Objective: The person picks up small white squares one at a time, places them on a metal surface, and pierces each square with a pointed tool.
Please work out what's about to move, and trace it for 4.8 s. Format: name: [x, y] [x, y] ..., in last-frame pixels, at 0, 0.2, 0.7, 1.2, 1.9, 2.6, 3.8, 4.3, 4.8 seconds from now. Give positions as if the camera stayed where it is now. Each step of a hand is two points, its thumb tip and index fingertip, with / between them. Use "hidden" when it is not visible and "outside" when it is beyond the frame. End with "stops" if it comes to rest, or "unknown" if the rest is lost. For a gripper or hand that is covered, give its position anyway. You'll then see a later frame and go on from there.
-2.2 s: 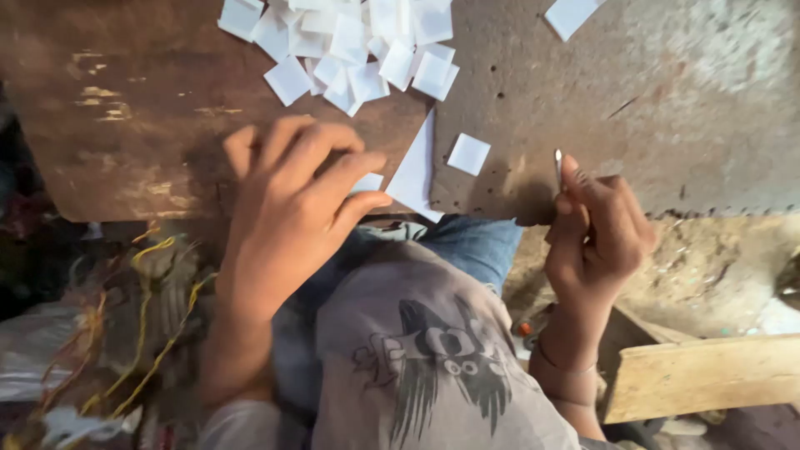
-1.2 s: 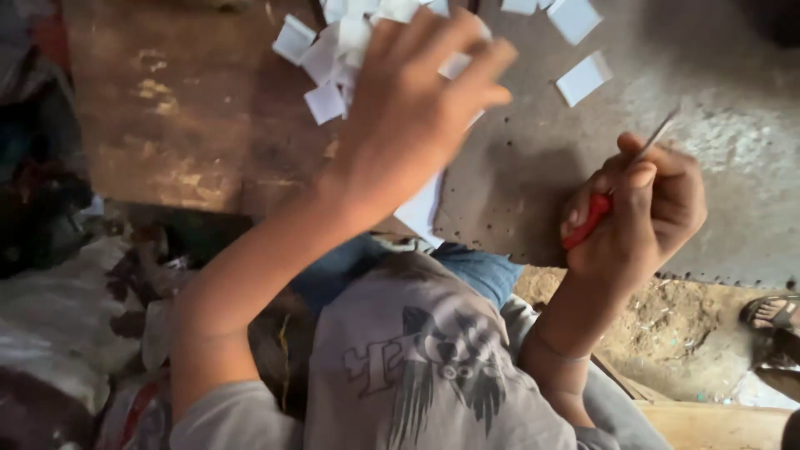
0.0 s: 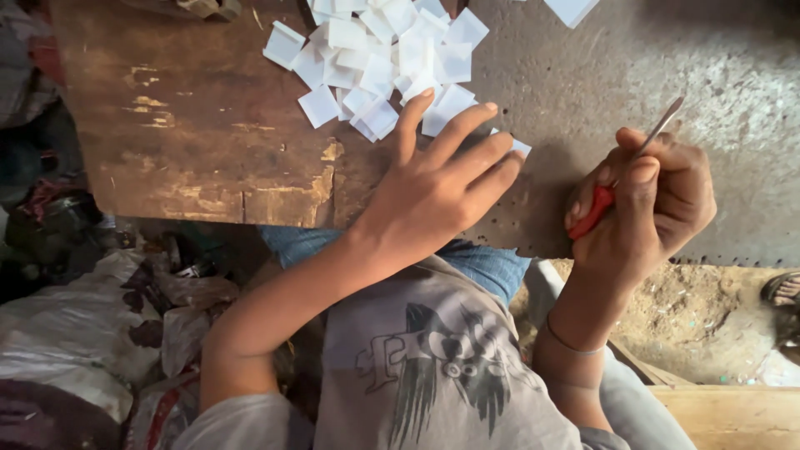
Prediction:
red-handled screwdriver: [628, 169] [569, 182] [530, 203] [555, 193] [588, 198] [545, 194] [547, 214] [557, 218] [559, 218]
small white square: [511, 148] [506, 160] [503, 177] [505, 177] [505, 163] [513, 172] [514, 198] [504, 219] [523, 250]
left hand: [489, 178]/[510, 162] [488, 191]/[512, 166] [489, 204]/[500, 191] [496, 200]/[499, 191] [496, 202]/[498, 187] [490, 208]/[509, 189] [489, 232]/[504, 223] [493, 258]/[494, 251] [511, 247]/[528, 235]
right hand: [652, 163]/[627, 163] [584, 197]/[578, 173] [556, 231]/[530, 193] [577, 221]/[560, 192] [594, 211]/[584, 189] [570, 238]/[550, 185] [572, 250]/[553, 204] [581, 241]/[564, 221] [578, 239]/[565, 224]

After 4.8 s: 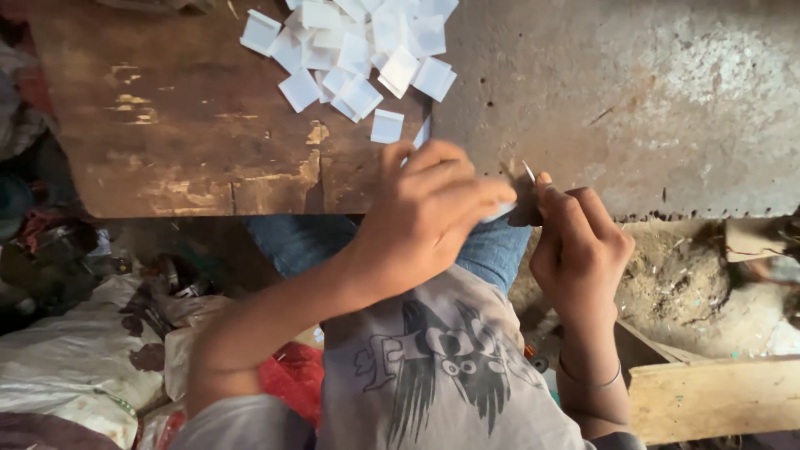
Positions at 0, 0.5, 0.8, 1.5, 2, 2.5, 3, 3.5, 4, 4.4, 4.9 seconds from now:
red-handled screwdriver: [536, 184] [530, 183] [528, 184] [524, 185] [519, 192] [514, 206] [592, 187] [513, 185] [511, 182] [510, 192] [519, 176]
small white square: [498, 207] [492, 172] [488, 171] [490, 166] [486, 164] [493, 173] [538, 69] hidden hidden hidden hidden
small white square: hidden hidden hidden hidden hidden hidden hidden [478, 176] [472, 207] [480, 172] [478, 173]
left hand: [489, 211]/[504, 197] [471, 207]/[494, 184] [475, 200]/[494, 181] [487, 203]/[497, 168] [479, 185]/[503, 158] [480, 192]/[485, 178] [502, 119]/[527, 78] [461, 198]/[484, 186] [467, 226]/[469, 221] [482, 206]/[479, 196] [489, 218]/[492, 182]
right hand: [556, 203]/[542, 189] [555, 205]/[534, 181] [554, 208]/[531, 177] [548, 224]/[524, 178] [542, 209]/[523, 184] [549, 220]/[518, 198] [603, 199]/[591, 182] [543, 217]/[515, 178] [540, 208]/[517, 182] [543, 221]/[511, 186] [542, 216]/[525, 171]

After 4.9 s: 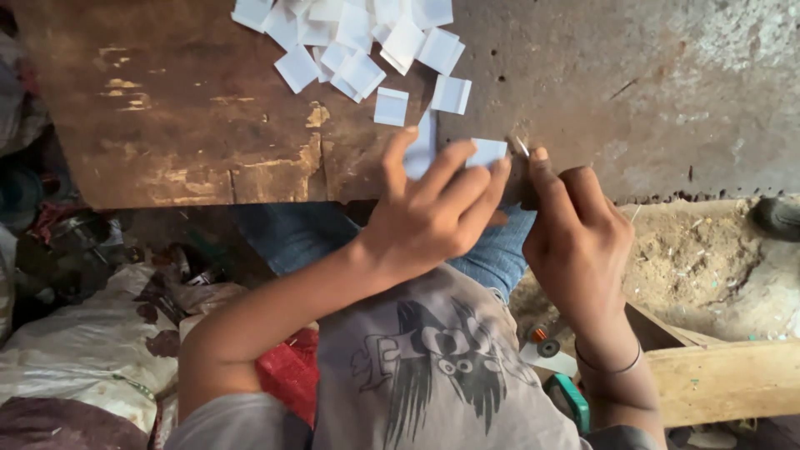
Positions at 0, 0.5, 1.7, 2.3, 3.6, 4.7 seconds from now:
red-handled screwdriver: [530, 157] [532, 154] [542, 178] [540, 175] [588, 167] [532, 162]
left hand: [497, 203]/[501, 164] [511, 205]/[500, 162] [492, 201]/[501, 188] [488, 173]/[501, 162] outside/[479, 5] [500, 205]/[506, 161]
right hand: [554, 199]/[537, 152] [554, 193]/[539, 152] [564, 219]/[546, 174] [569, 210]/[544, 174] [595, 183]/[588, 163] [558, 194]/[539, 157]

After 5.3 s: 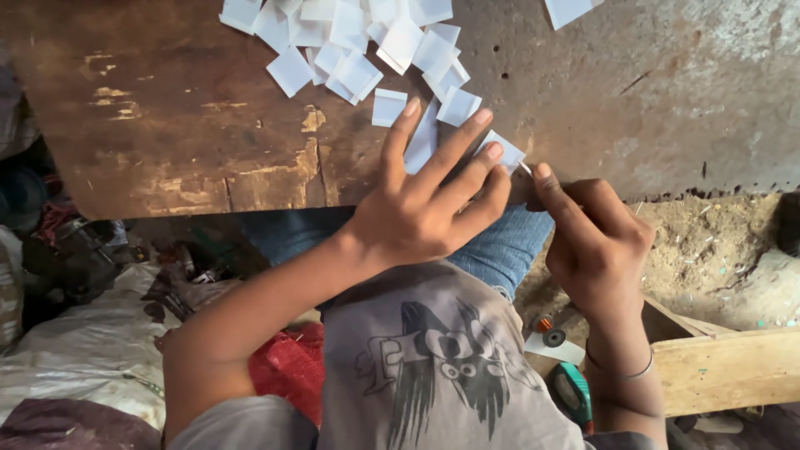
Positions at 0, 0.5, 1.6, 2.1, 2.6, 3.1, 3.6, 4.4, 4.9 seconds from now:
red-handled screwdriver: [534, 175] [532, 169] [535, 175] [519, 163] [600, 165] [560, 167] [537, 156] [533, 174] [546, 163]
small white square: [502, 153] [503, 153] [492, 155] [486, 148] hidden hidden hidden hidden hidden
small white square: [570, 6] [570, 6] [570, 6] [570, 6] outside [512, 156] [502, 151] [498, 165] [501, 205]
left hand: [485, 184]/[493, 173] [481, 191]/[489, 176] [472, 206]/[497, 179] [476, 169]/[498, 147] [507, 107]/[559, 18] [496, 178]/[510, 158] [483, 189]/[497, 168] [485, 200]/[496, 188] [492, 204]/[517, 194]
right hand: [568, 212]/[539, 168] [563, 215]/[536, 160] [571, 208]/[544, 169] [557, 207]/[528, 155] [612, 183]/[604, 163] [587, 197]/[571, 171] [572, 201]/[540, 151] [566, 212]/[535, 168] [574, 190]/[553, 167]

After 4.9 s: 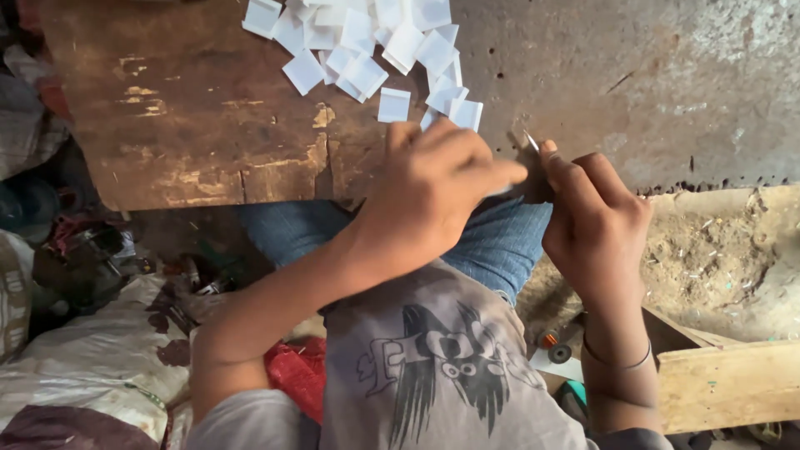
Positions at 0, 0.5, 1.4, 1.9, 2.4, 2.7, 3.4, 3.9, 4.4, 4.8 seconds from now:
red-handled screwdriver: [540, 151] [530, 165] [518, 177] [550, 145] [565, 145] [566, 150] [541, 158] [525, 169] [520, 169] [510, 169]
small white square: [499, 189] [494, 158] [489, 156] [493, 143] hidden hidden hidden hidden hidden hidden
small white square: hidden hidden hidden hidden hidden [531, 91] [502, 130] [484, 156] [478, 159] [475, 159]
left hand: [490, 188]/[513, 178] [490, 197]/[498, 173] [487, 189]/[491, 174] [464, 127]/[497, 111] unknown
right hand: [567, 177]/[547, 154] [568, 190]/[539, 159] [561, 203]/[523, 167] [577, 175]/[559, 154] [581, 171]/[573, 149] [580, 171]/[574, 148] [565, 183]/[545, 164] [559, 192]/[529, 159] [556, 194]/[527, 163] [544, 188]/[512, 162]

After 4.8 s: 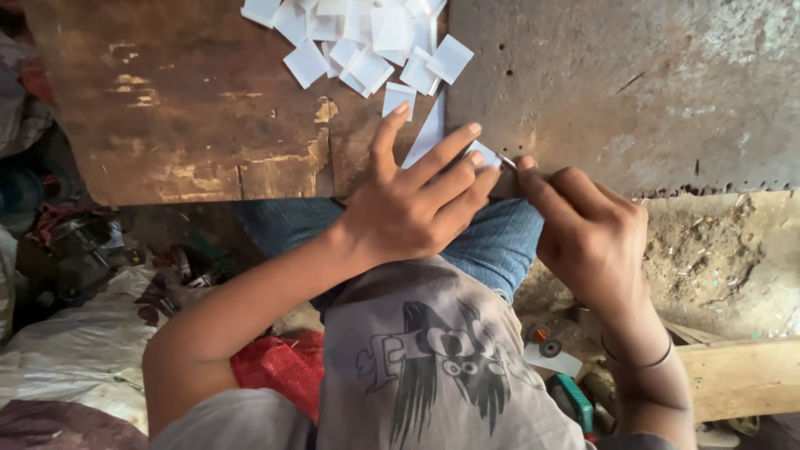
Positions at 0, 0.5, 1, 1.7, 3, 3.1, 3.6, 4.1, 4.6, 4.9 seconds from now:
red-handled screwdriver: [518, 169] [528, 161] [518, 167] [530, 156] [528, 155] [527, 151] [528, 155] [529, 153] [530, 152] [504, 165]
small white square: [482, 157] [485, 155] [487, 153] [499, 151] hidden hidden hidden hidden [484, 127] [476, 130]
left hand: [476, 194]/[486, 172] [490, 165]/[497, 154] [479, 187]/[490, 175] [485, 167]/[496, 151] [480, 202]/[485, 177] [466, 192]/[475, 185] [488, 168]/[492, 166] [493, 149]/[504, 134] [505, 157]/[493, 133] [484, 184]/[477, 156]

